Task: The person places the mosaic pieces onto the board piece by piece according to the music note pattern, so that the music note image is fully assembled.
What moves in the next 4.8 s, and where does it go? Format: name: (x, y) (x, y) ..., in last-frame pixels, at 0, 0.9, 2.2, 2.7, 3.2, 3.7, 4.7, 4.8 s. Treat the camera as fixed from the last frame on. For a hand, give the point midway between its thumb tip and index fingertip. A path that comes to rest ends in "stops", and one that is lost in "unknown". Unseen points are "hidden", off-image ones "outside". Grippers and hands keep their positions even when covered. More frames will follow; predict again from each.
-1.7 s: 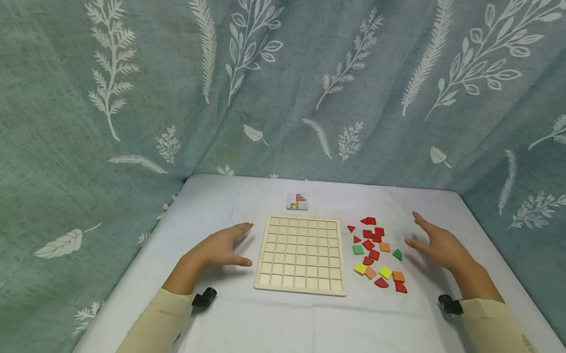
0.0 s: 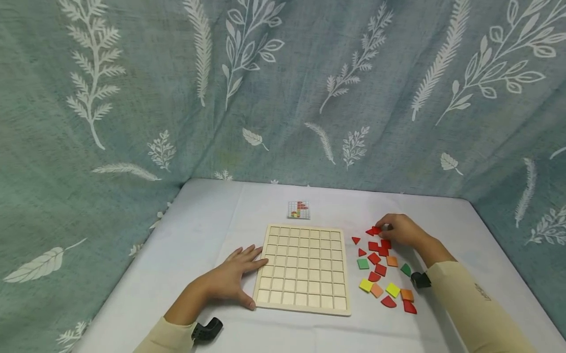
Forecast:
red square tile: (376, 230) (366, 232) (308, 230) stops
right hand: (366, 230) (355, 235) (297, 232) stops

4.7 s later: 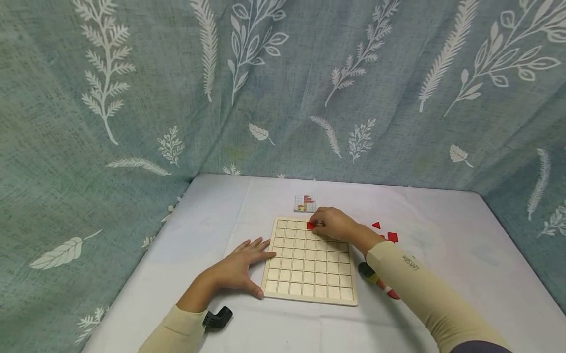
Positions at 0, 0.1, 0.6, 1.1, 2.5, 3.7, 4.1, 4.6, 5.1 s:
red triangle tile: (377, 225) (377, 225) (377, 225) (377, 225) (375, 225) (361, 221) (352, 221) (337, 222) (327, 225)
right hand: (300, 227) (302, 227) (335, 230) (360, 226) (362, 227) (347, 225) (337, 225) (322, 226) (311, 229)

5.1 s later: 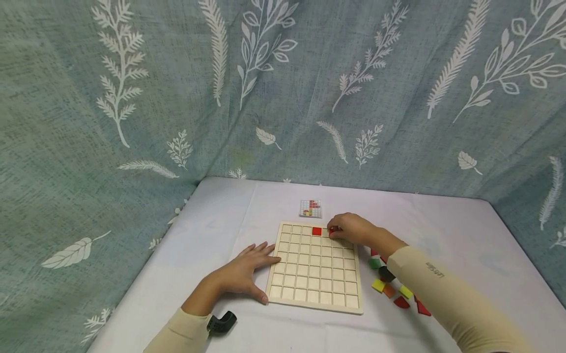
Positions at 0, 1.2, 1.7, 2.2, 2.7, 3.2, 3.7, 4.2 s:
right hand: (317, 234) (314, 234) (313, 233) (312, 231) (321, 233) (315, 233) (314, 229) (337, 231)

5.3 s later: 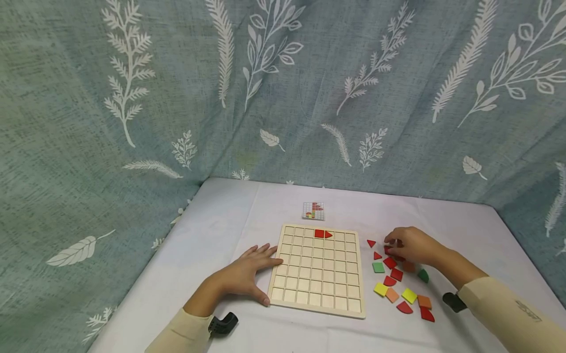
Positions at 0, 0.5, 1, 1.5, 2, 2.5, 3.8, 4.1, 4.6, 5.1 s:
red square tile: (389, 249) (388, 249) (384, 244) (366, 242) (348, 241) (325, 243) (318, 242) stops
right hand: (374, 248) (376, 252) (370, 246) (353, 241) (334, 242) (312, 243) (309, 244) (309, 245) (338, 239) (371, 243)

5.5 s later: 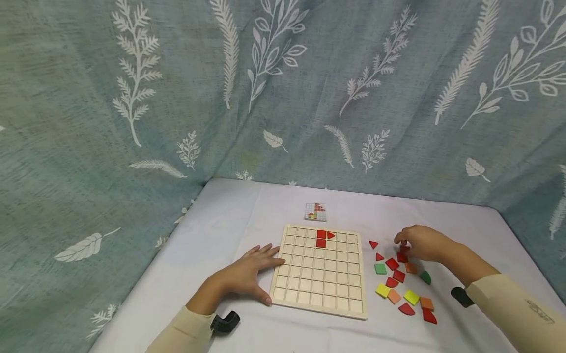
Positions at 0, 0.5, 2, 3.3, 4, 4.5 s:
red square tile: (405, 249) (404, 248) (359, 241) (333, 245) stops
right hand: (387, 251) (390, 253) (346, 244) (320, 249) (318, 249) (321, 239)

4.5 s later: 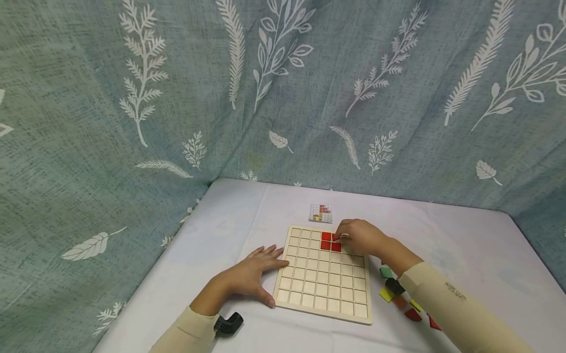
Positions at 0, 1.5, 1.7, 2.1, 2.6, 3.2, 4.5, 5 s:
red triangle tile: (379, 248) (379, 248) (379, 248) (379, 248) (379, 246) (371, 241) (348, 247) (346, 248)
right hand: (326, 241) (345, 239) (352, 242) (365, 245) (363, 249) (355, 244) (336, 250) (332, 248)

